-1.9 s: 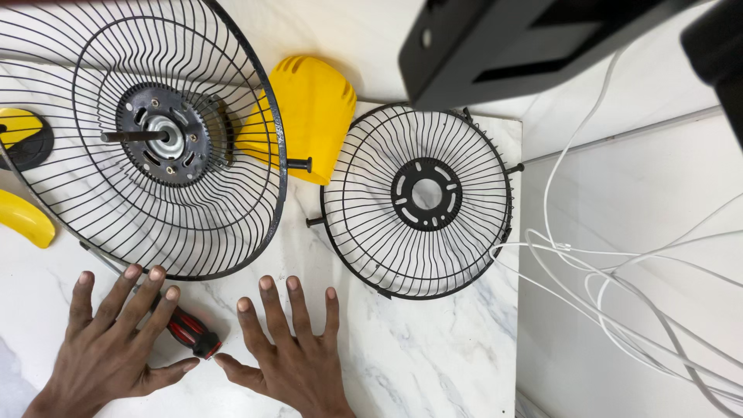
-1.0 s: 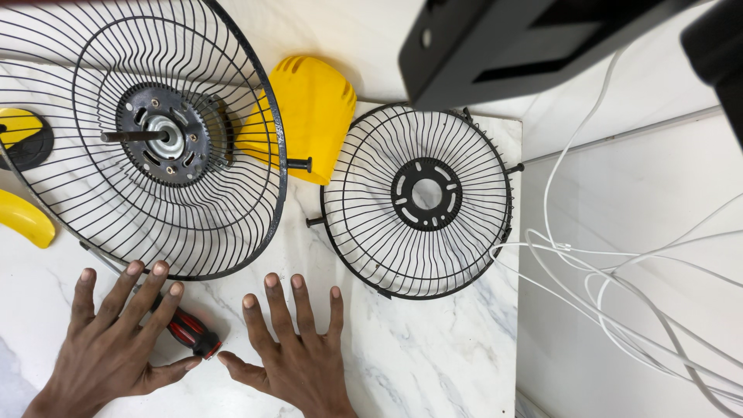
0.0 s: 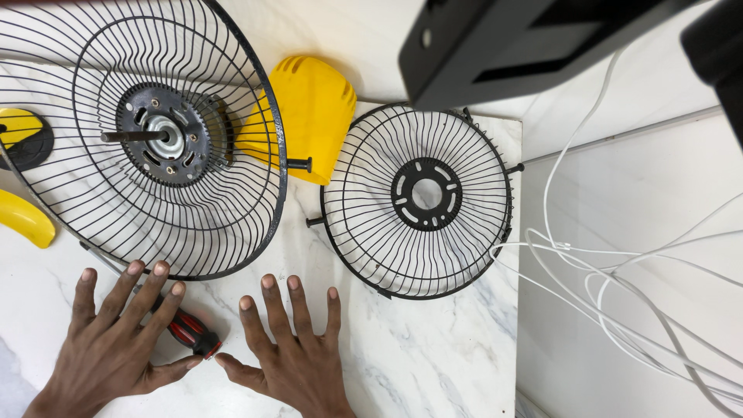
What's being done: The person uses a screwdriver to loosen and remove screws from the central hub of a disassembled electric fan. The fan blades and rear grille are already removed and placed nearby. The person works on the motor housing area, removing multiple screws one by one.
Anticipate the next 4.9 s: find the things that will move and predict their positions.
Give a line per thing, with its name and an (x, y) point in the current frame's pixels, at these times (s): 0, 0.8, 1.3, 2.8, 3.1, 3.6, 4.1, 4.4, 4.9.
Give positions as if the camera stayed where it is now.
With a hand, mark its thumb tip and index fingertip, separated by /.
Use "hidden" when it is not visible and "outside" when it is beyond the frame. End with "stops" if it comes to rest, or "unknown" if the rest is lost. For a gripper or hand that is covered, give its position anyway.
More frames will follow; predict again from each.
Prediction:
red and black screwdriver: (176, 322) (169, 315) (194, 318) (245, 302) (248, 302) (245, 305) (224, 311) (204, 313) (214, 318)
large black fan grille with motor: (163, 135) (163, 135) (163, 135) (190, 176) (193, 178) (190, 178) (192, 187) (203, 190) (204, 191)
left hand: (198, 363)/(177, 288) (183, 352)/(152, 276) (180, 325)/(170, 258) (249, 346)/(266, 272) (245, 335)/(236, 301) (123, 251)/(99, 206) (139, 270)/(97, 224) (162, 270)/(103, 205) (144, 270)/(107, 218)
right hand: (217, 363)/(244, 301) (190, 369)/(198, 328) (226, 343)/(228, 316) (245, 357)/(276, 333) (250, 356)/(278, 332) (239, 363)/(265, 344) (218, 377)/(239, 358) (194, 379)/(204, 363) (209, 378)/(209, 367)

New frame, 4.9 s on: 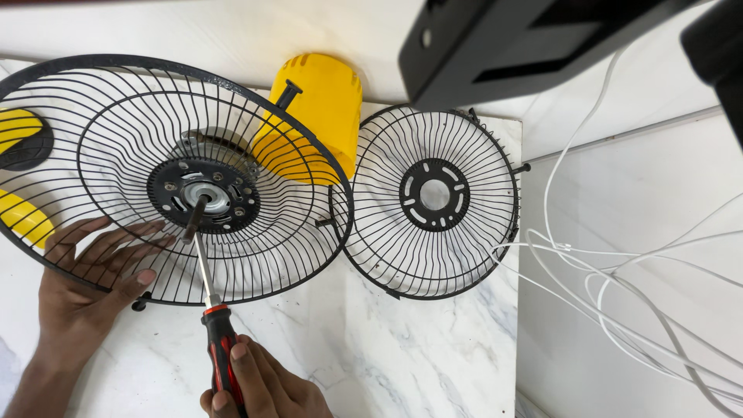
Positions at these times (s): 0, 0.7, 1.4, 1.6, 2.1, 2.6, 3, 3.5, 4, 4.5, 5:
red and black screwdriver: (218, 324) (215, 325) (231, 320) (228, 322) (237, 321) (233, 321) (226, 324) (225, 323) (219, 323) (211, 324) (209, 325)
left hand: (145, 277)/(107, 225) (151, 278)/(121, 227) (153, 284)/(103, 216) (157, 288)/(100, 223) (157, 289)/(109, 225) (163, 294)/(118, 231) (165, 289)/(169, 259) (171, 295)/(169, 257) (156, 292)/(129, 244) (162, 293)/(166, 256) (161, 288)/(170, 258)
right hand: (214, 384)/(216, 373) (204, 384)/(224, 364) (224, 383)/(239, 370) (224, 381)/(227, 362) (223, 380)/(238, 362) (231, 381)/(250, 344) (224, 382)/(225, 379) (222, 386)/(249, 354) (201, 398)/(219, 375) (212, 394)/(228, 357) (203, 402)/(220, 363)

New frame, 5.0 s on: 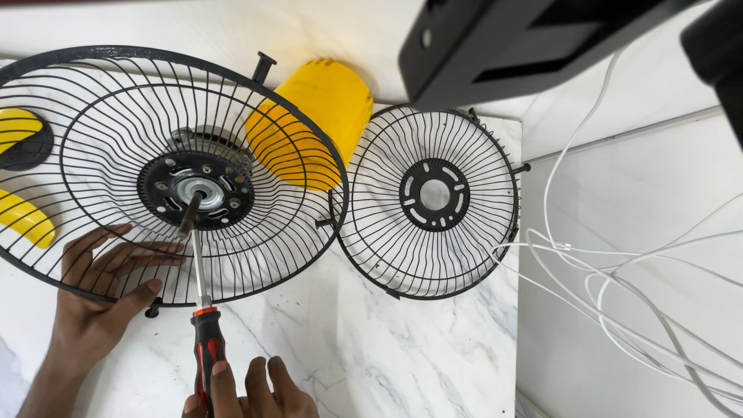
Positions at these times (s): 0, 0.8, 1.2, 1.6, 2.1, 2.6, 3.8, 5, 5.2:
red and black screwdriver: (207, 325) (205, 310) (209, 305) (222, 302) (225, 302) (232, 301) (230, 307) stops
large black fan grille with motor: (196, 190) (201, 179) (205, 173) (202, 174) (202, 176) (200, 177) stops
left hand: (159, 288)/(168, 258) (155, 264)/(88, 216) (158, 267)/(99, 211) (159, 277)/(97, 213) (163, 282)/(99, 215) (165, 288)/(93, 211) (152, 289)/(105, 218) stops
right hand: (201, 402)/(218, 363) (188, 370)/(187, 365) (190, 375)/(197, 372) (210, 361)/(214, 360) (214, 364)/(224, 355) (229, 359)/(240, 354) (213, 374)/(237, 365) (234, 370)/(228, 368) (216, 375)/(239, 362)

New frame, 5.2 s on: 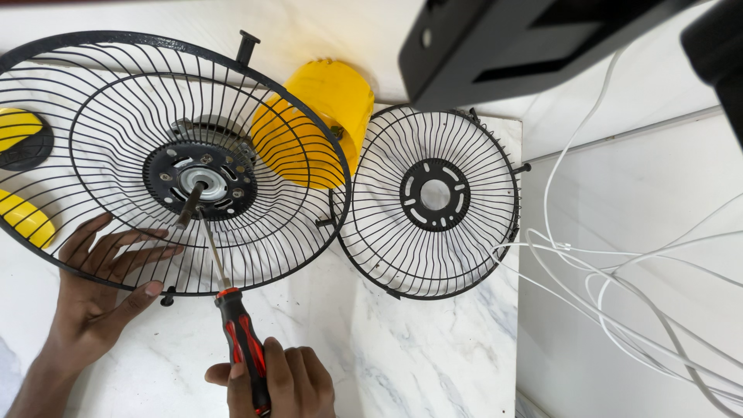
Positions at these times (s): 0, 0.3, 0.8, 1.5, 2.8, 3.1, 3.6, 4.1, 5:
left hand: (153, 286)/(111, 219) (155, 289)/(109, 221) (158, 291)/(107, 225) (159, 290)/(110, 227) (161, 291)/(114, 228) (158, 292)/(108, 226) (158, 281)/(53, 264) (207, 301)/(230, 264) (221, 309)/(244, 269)
right hand: (216, 373)/(239, 360) (228, 373)/(228, 368) (228, 373)/(228, 368) (223, 372)/(247, 358) (238, 354)/(238, 351) (228, 370)/(233, 363) (231, 359)/(236, 356) (201, 372)/(228, 355) (211, 374)/(221, 366)

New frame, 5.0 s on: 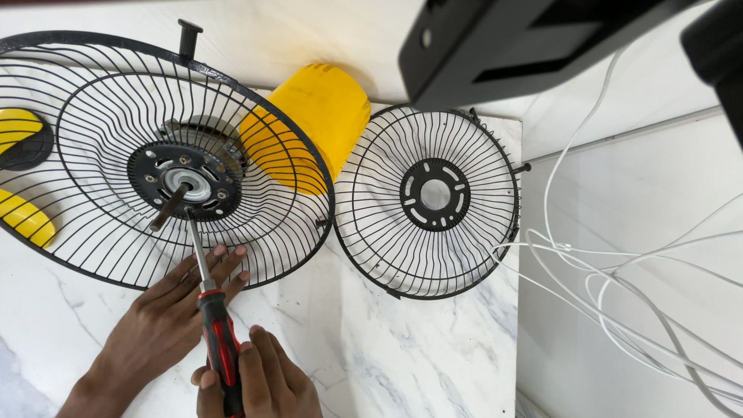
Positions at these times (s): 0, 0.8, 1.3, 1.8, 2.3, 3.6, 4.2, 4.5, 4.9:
left hand: (217, 308)/(240, 269) (230, 314)/(252, 266) (230, 311)/(252, 266) (228, 315)/(252, 266) (229, 317)/(252, 266) (233, 313)/(252, 266) (226, 312)/(249, 265) (231, 309)/(251, 266) (223, 307)/(246, 265)
right hand: (205, 373)/(215, 366) (206, 357)/(206, 352) (190, 372)/(217, 354) (204, 362)/(220, 354) (200, 363)/(214, 352) (212, 361)/(217, 364) (208, 352)/(237, 345) (207, 362)/(231, 356) (187, 373)/(223, 351)

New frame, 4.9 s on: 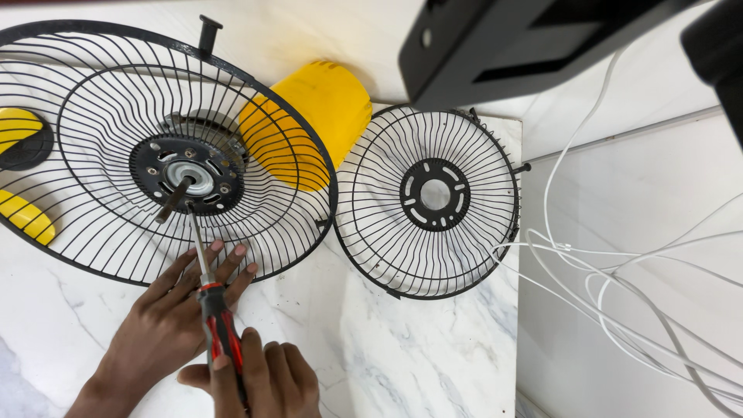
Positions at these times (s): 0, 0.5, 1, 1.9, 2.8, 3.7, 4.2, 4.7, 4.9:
red and black screwdriver: (214, 302) (250, 315) (238, 322) (238, 321) (240, 317) (252, 318) (278, 302) (307, 292) (300, 289)
large black fan grille with motor: (187, 175) (175, 201) stops
left hand: (223, 307)/(247, 264) (227, 314)/(230, 289) (235, 310)/(252, 266) (242, 312)/(251, 267) (238, 309)/(249, 269) (247, 315)/(249, 273) stops
right hand: (188, 373)/(223, 351) (229, 385)/(269, 375) (215, 395)/(244, 375) (208, 395)/(243, 378) (227, 378)/(245, 363) (237, 378)/(258, 365) (278, 354)/(305, 341) (331, 327)/(348, 315) (320, 321)/(338, 311)

